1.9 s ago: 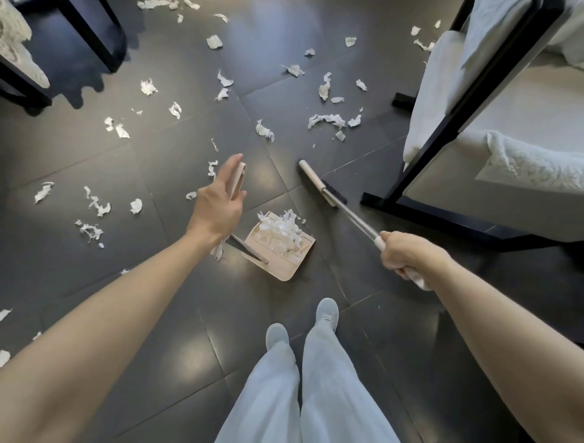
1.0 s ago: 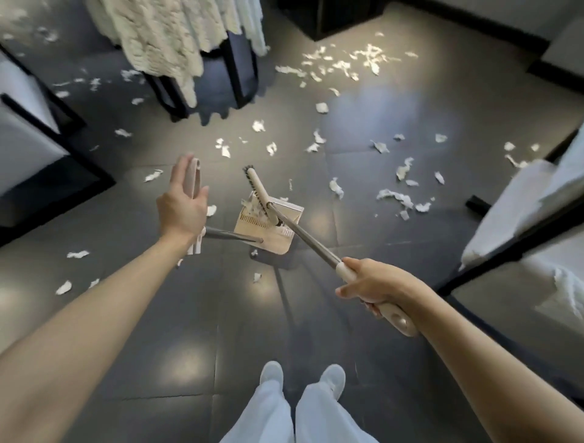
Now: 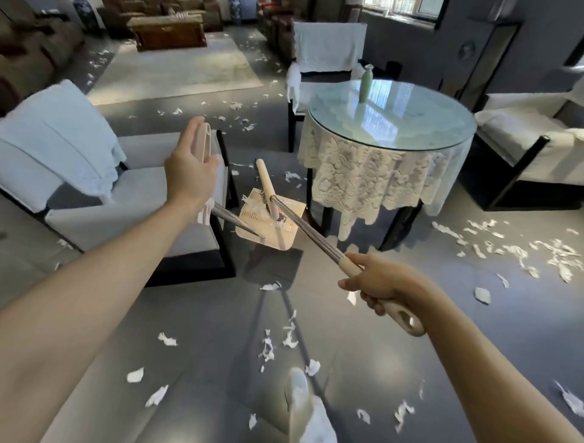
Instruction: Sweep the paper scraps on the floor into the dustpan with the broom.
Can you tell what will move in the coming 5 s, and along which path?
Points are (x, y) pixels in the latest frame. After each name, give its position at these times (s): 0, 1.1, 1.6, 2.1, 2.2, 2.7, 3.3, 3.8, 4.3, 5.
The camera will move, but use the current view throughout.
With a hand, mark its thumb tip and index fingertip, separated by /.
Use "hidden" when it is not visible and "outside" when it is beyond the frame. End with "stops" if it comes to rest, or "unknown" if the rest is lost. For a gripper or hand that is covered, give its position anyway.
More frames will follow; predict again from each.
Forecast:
broom with metal handle: (318, 239) (254, 51) (256, 26) (256, 16) (258, 14) (276, 2) outside outside outside outside
beige long-handled dustpan: (269, 222) (243, 58) (247, 30) (249, 18) (252, 15) (272, 3) outside outside outside outside
heap of white paper scraps: (263, 206) (239, 52) (244, 25) (247, 14) (251, 12) (271, 0) outside outside outside outside
left hand: (215, 153)/(201, 116) (219, 22)/(212, 6) (227, 2)/outside outside outside outside outside outside outside (370, 5)/outside
right hand: (341, 282)/(341, 271) (261, 62)/(263, 63) (262, 34)/(263, 35) (259, 22)/(260, 23) (260, 20)/(262, 21) (277, 7)/(278, 8) (305, 3)/(307, 4) outside outside (370, 1)/(375, 4)

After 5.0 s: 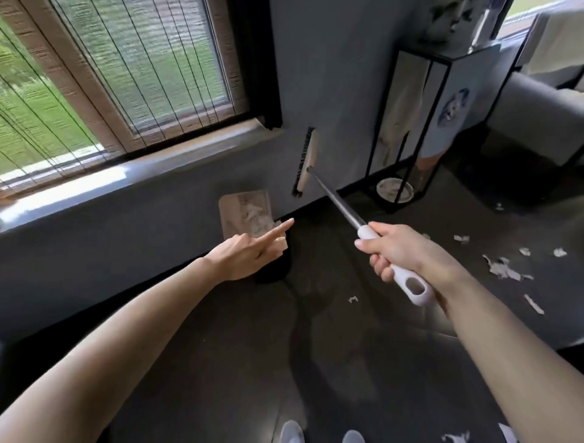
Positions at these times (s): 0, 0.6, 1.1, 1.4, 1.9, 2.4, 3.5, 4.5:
broom with metal handle: (347, 211) (335, 248) (346, 256) (355, 266) (372, 266) (431, 360) hidden hidden
beige long-handled dustpan: (247, 217) (261, 225) (253, 216) (273, 227) (297, 228) (367, 382) hidden hidden
heap of white paper scraps: (257, 219) (266, 231) (262, 230) (282, 244) hidden hidden hidden hidden
left hand: (281, 249)/(289, 215) (281, 278)/(287, 232) (280, 301)/(296, 260) (299, 328)/(314, 292) (309, 191)/(301, 144) (372, 276)/(397, 245) unknown
right hand: (356, 243)/(363, 222) (338, 299)/(351, 271) (350, 306)/(361, 281) (359, 314)/(369, 290) (378, 313)/(387, 290) (429, 437)/(442, 401) unknown

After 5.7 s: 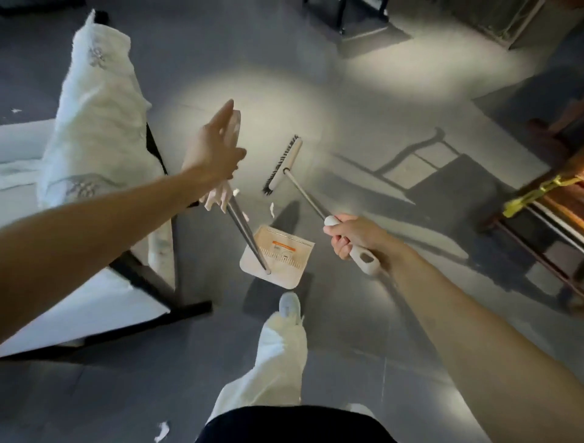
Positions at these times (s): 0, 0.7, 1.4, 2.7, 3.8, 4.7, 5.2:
broom with metal handle: (315, 206) (229, 23) outside outside outside outside outside
beige long-handled dustpan: (276, 257) (214, 45) outside outside outside outside outside
left hand: (240, 144)/(228, 100) outside outside outside outside outside outside
right hand: (326, 231)/(330, 220) (241, 31)/(239, 34) outside outside outside outside outside

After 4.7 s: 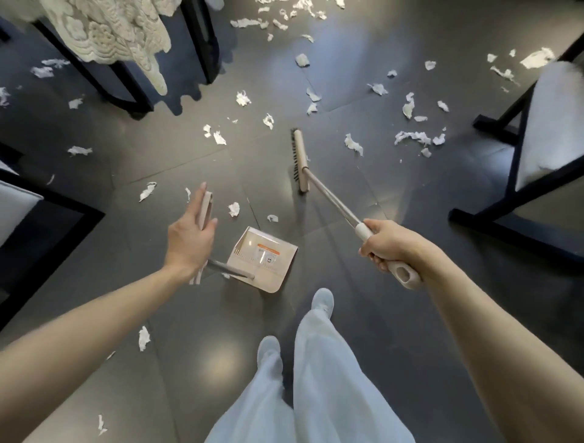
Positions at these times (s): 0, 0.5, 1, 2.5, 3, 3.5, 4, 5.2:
broom with metal handle: (342, 208) (337, 164) (326, 201) (417, 80) (434, 56) (514, 71) (495, 77) (468, 83)
beige long-handled dustpan: (261, 259) (278, 201) (268, 196) (378, 52) (372, 38) (432, 40) (470, 41) (437, 49)
long white paper scrap: (412, 137) (412, 137) (412, 137) (412, 137) (412, 137) (412, 137) (476, 41) hidden
left hand: (215, 219)/(203, 182) (224, 184)/(211, 150) (233, 150)/(222, 116) (379, 3)/outside (372, 2)/outside (434, 3)/outside outside (457, 4)/outside
right hand: (366, 250)/(358, 239) (366, 189)/(355, 182) (378, 226)/(349, 206) (457, 101)/(435, 94) (451, 86)/(450, 75) (519, 98)/(512, 94) (525, 101)/(507, 95) (488, 110)/(482, 102)

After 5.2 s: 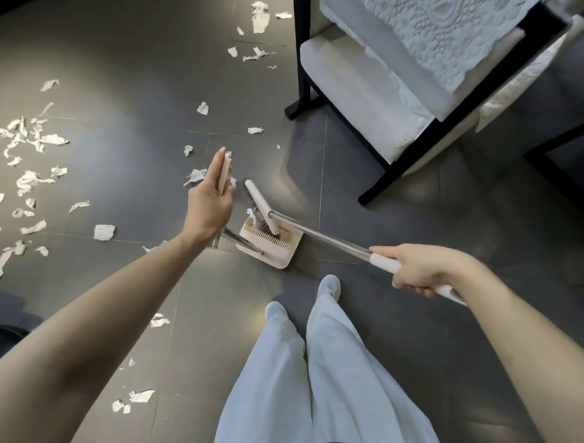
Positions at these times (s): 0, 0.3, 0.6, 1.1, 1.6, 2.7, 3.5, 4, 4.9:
broom with metal handle: (336, 242) (349, 224) (355, 213) (292, 258) (256, 197) (170, 88) (180, 79) (220, 63) (230, 83)
beige long-handled dustpan: (270, 240) (260, 251) (236, 268) (230, 268) (196, 270) (128, 169) (108, 118) (118, 82) (135, 74)
left hand: (232, 186)/(220, 149) (212, 214)/(198, 175) (175, 241)/(157, 202) (171, 239)/(149, 203) (122, 251)/(86, 219) (62, 158)/(19, 125) (47, 99)/(11, 64) (77, 50)/(59, 11) (98, 29)/outside
right hand: (401, 279)/(366, 245) (403, 267)/(379, 231) (392, 251)/(377, 240) (328, 299)/(315, 265) (297, 229)/(282, 210) (211, 102)/(208, 106) (235, 69)/(211, 73) (246, 83)/(245, 85) (247, 113)/(252, 97)

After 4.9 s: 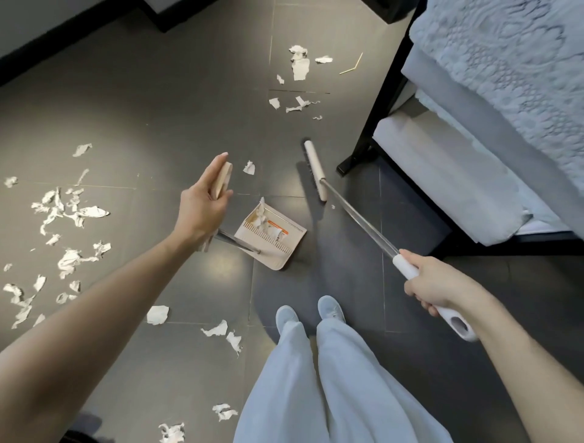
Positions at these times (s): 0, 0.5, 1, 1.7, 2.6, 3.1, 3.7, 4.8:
broom with metal handle: (372, 233) (329, 256) (310, 165) (292, 135) (278, 209) (303, 117) (337, 23) (271, 32)
beige long-handled dustpan: (269, 236) (279, 235) (252, 209) (237, 140) (215, 193) (229, 112) (256, 15) (197, 27)
left hand: (227, 190)/(224, 152) (242, 182)/(239, 141) (192, 160)/(178, 119) (167, 114)/(151, 84) (171, 143)/(162, 106) (179, 70)/(167, 28) outside outside
right hand: (414, 287)/(398, 248) (368, 301)/(350, 275) (347, 204)/(333, 186) (345, 147)/(316, 137) (303, 247)/(309, 241) (325, 150)/(330, 131) (352, 47)/(352, 45) (285, 53)/(292, 44)

